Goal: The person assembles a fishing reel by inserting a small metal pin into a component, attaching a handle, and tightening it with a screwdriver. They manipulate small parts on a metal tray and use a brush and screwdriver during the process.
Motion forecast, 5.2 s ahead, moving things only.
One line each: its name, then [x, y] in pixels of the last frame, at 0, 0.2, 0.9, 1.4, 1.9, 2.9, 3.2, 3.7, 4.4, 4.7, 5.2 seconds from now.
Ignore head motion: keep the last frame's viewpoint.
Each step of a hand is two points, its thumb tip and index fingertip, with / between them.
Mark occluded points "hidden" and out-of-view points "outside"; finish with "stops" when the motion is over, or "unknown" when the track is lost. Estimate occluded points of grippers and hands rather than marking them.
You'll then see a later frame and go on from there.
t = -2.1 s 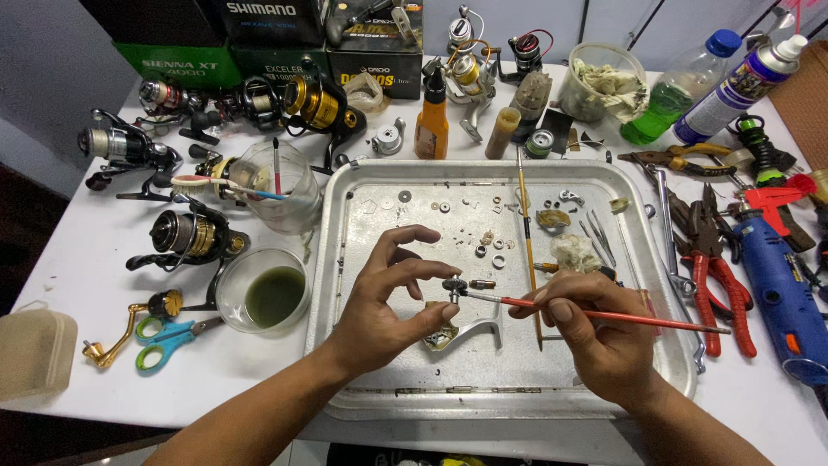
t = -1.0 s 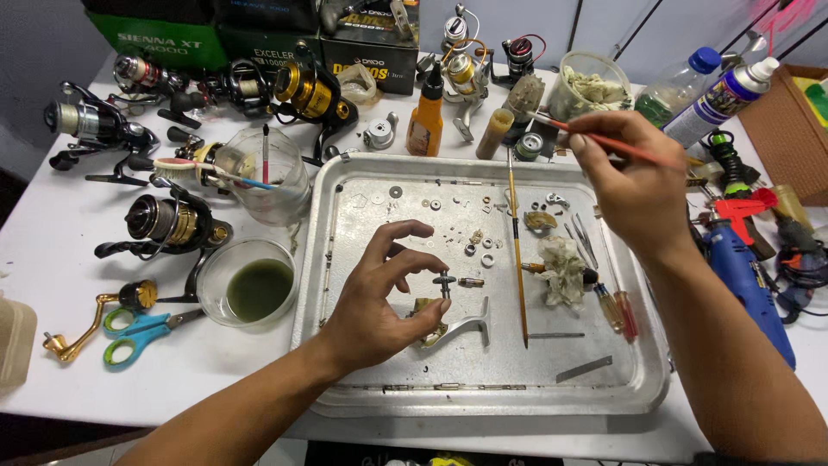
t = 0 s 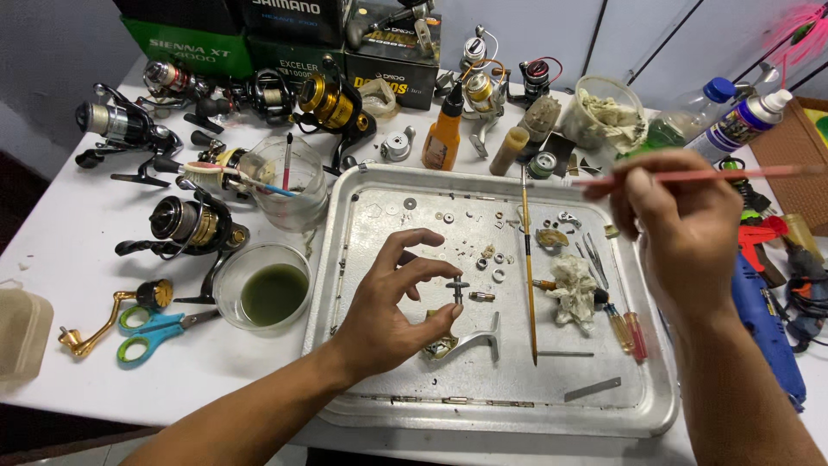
red-handled paintbrush: [699, 176] [624, 298] [590, 308] [584, 321] [593, 313] [599, 318] [605, 322] [589, 320] [588, 341] [606, 330] [607, 325]
small metal drive gear with axle: [457, 286] [459, 288] [464, 298] [461, 297] [465, 298] [471, 297] stops
left hand: [454, 311]/[457, 280] [455, 313]/[459, 283] [463, 320]/[462, 289] [460, 317]/[456, 287] [462, 320]/[463, 289] [468, 317]/[472, 285] [465, 318]/[471, 285] [461, 319]/[462, 290] [461, 316]/[462, 296] [467, 322]/[472, 293] [468, 326]/[473, 294]
right hand: [630, 174]/[618, 174] [587, 303]/[576, 295] [554, 308]/[544, 305] [543, 316]/[530, 311] [554, 307]/[543, 307] [559, 311]/[547, 308] [571, 321]/[554, 317] [547, 317]/[536, 309] [535, 330]/[531, 322] [560, 320]/[555, 317] [572, 318]/[557, 313]

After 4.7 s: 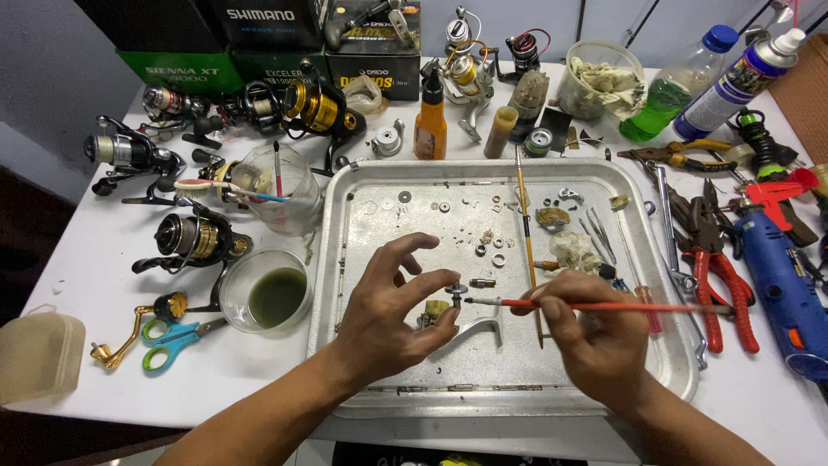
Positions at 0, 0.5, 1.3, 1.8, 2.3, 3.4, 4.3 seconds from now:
red-handled paintbrush: [595, 307] [596, 301] [583, 345] [590, 341] [590, 336] [594, 305] [591, 289]
small metal drive gear with axle: [455, 290] [456, 288] [449, 283] [450, 288] [454, 294] [463, 303] [470, 316]
left hand: [455, 310]/[456, 280] [456, 314]/[458, 282] [441, 296]/[440, 293] [445, 304]/[446, 291] [454, 315]/[456, 292] [454, 302]/[458, 290] [469, 327]/[470, 302]
right hand: [547, 301]/[543, 298] [559, 297]/[545, 294] [533, 331]/[516, 320] [542, 327]/[525, 316] [549, 329]/[529, 314] [553, 299]/[539, 301] [558, 284]/[545, 291]

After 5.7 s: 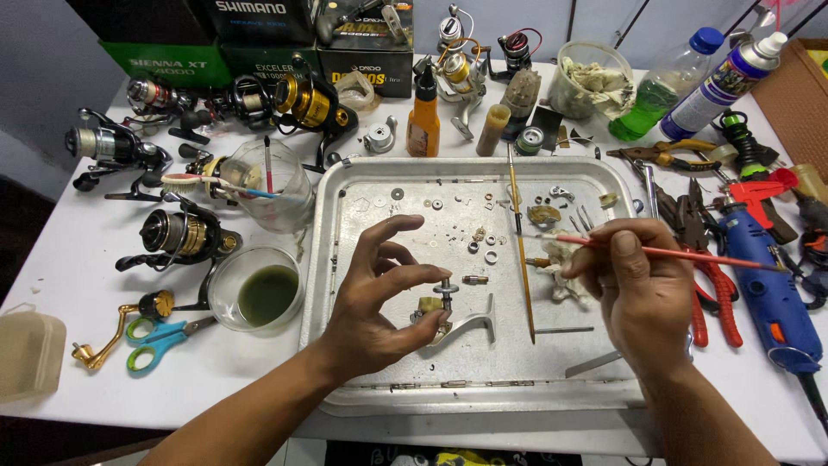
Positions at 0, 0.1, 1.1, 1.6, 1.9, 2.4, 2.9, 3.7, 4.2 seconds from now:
red-handled paintbrush: [660, 252] [665, 254] [503, 205] [509, 206] stops
small metal drive gear with axle: [445, 290] [445, 288] [408, 258] [418, 265] [430, 278] [443, 289] [444, 276] [471, 245] [461, 253]
left hand: [444, 311]/[445, 277] [443, 309]/[444, 275] [407, 277]/[406, 246] [414, 283]/[415, 252] [424, 291]/[428, 267] [427, 301]/[444, 278] [430, 285]/[435, 267] [408, 253]/[414, 255] [429, 273]/[417, 268]
right hand: [622, 237]/[603, 241] [613, 234]/[597, 235] [495, 203]/[498, 187] [494, 194]/[498, 187] [456, 283]/[446, 262] [449, 301]/[447, 285] [443, 287]/[440, 257] [488, 253]/[468, 235] [467, 265]/[453, 245]

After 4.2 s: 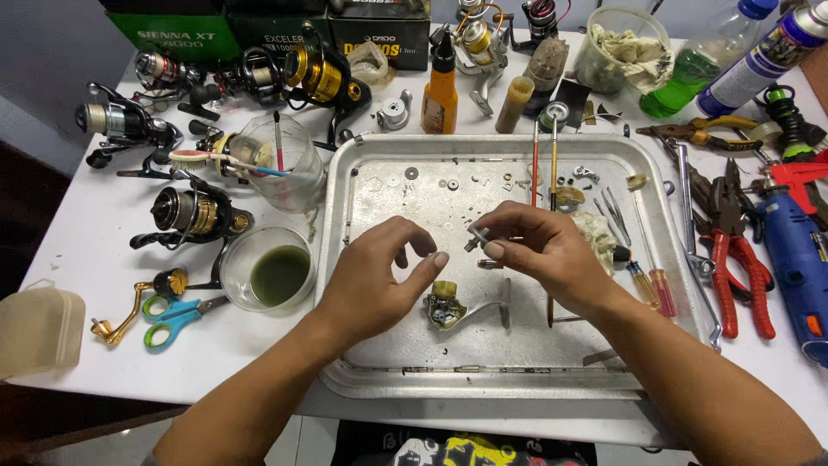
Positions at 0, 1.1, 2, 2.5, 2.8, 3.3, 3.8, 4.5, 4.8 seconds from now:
small metal drive gear with axle: [479, 236] [472, 250] [475, 248] [461, 264] [453, 264] stops
open reel body with silver foot: [457, 311] [453, 307] [446, 286] [447, 272] [443, 267] [443, 259] stops
left hand: [445, 256]/[432, 251] [462, 289]/[425, 288] [449, 256]/[453, 259] [440, 243]/[446, 246] [432, 234]/[440, 238] [423, 229]/[434, 233] [421, 230]/[430, 231] [428, 236]/[435, 234] [431, 237]/[432, 234]
right hand: [485, 248]/[470, 226] [474, 260]/[471, 236] [477, 257]/[476, 229] [465, 274]/[462, 247] [458, 273]/[455, 247] [457, 267]/[453, 243] [454, 268]/[453, 242] [455, 270]/[454, 248] [455, 269]/[456, 248]

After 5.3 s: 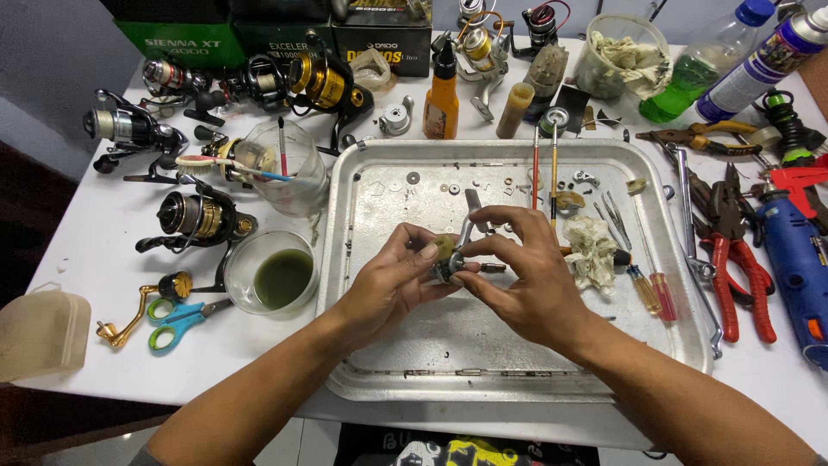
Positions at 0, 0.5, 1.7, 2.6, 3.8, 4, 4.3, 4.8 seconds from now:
small metal drive gear with axle: [454, 263] [456, 265] [422, 246] [351, 200] [355, 200] [361, 204] [380, 220] [403, 241]
open reel body with silver foot: [450, 258] [452, 258] [426, 242] [355, 196] [356, 194] [364, 199] [384, 212] [409, 236]
thin steel shaft pin: [605, 318] [605, 318] [605, 318] [605, 318] [605, 318] [605, 318] [605, 318] [579, 319]
left hand: [437, 244]/[437, 239] [436, 245]/[436, 241] [401, 221]/[409, 225] [315, 176]/[338, 177] [322, 180]/[336, 177] [331, 186]/[344, 182] [354, 193]/[367, 193] [383, 210]/[397, 217]
right hand: [457, 273]/[461, 255] [456, 275]/[464, 258] [563, 236]/[571, 201] [613, 251]/[608, 240] [597, 201]/[599, 200] [597, 204]/[596, 201] [591, 205]/[597, 201] [582, 333]/[588, 318]

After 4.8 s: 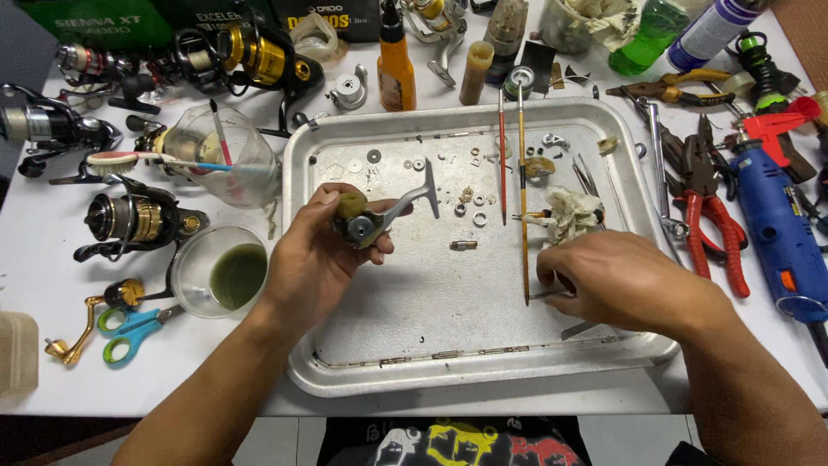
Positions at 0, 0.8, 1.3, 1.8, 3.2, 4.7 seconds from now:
small metal drive gear with axle: [360, 228] [415, 283] [423, 303] [427, 306] [416, 289] [422, 309]
open reel body with silver foot: [366, 221] [423, 274] [435, 296] [437, 299] [436, 295] [433, 305]
thin steel shaft pin: [554, 293] [548, 241] [523, 252] [527, 238] [462, 270] [449, 257]
left hand: [333, 196]/[350, 202] [403, 251]/[407, 257] [420, 270]/[436, 272] [423, 274]/[439, 276] [420, 307]/[439, 281] [424, 277]/[439, 285]
right hand: [558, 305]/[564, 289] [566, 232]/[566, 217] [546, 226]/[538, 222] [530, 240]/[523, 217] [471, 273]/[455, 270] [453, 237]/[457, 264]

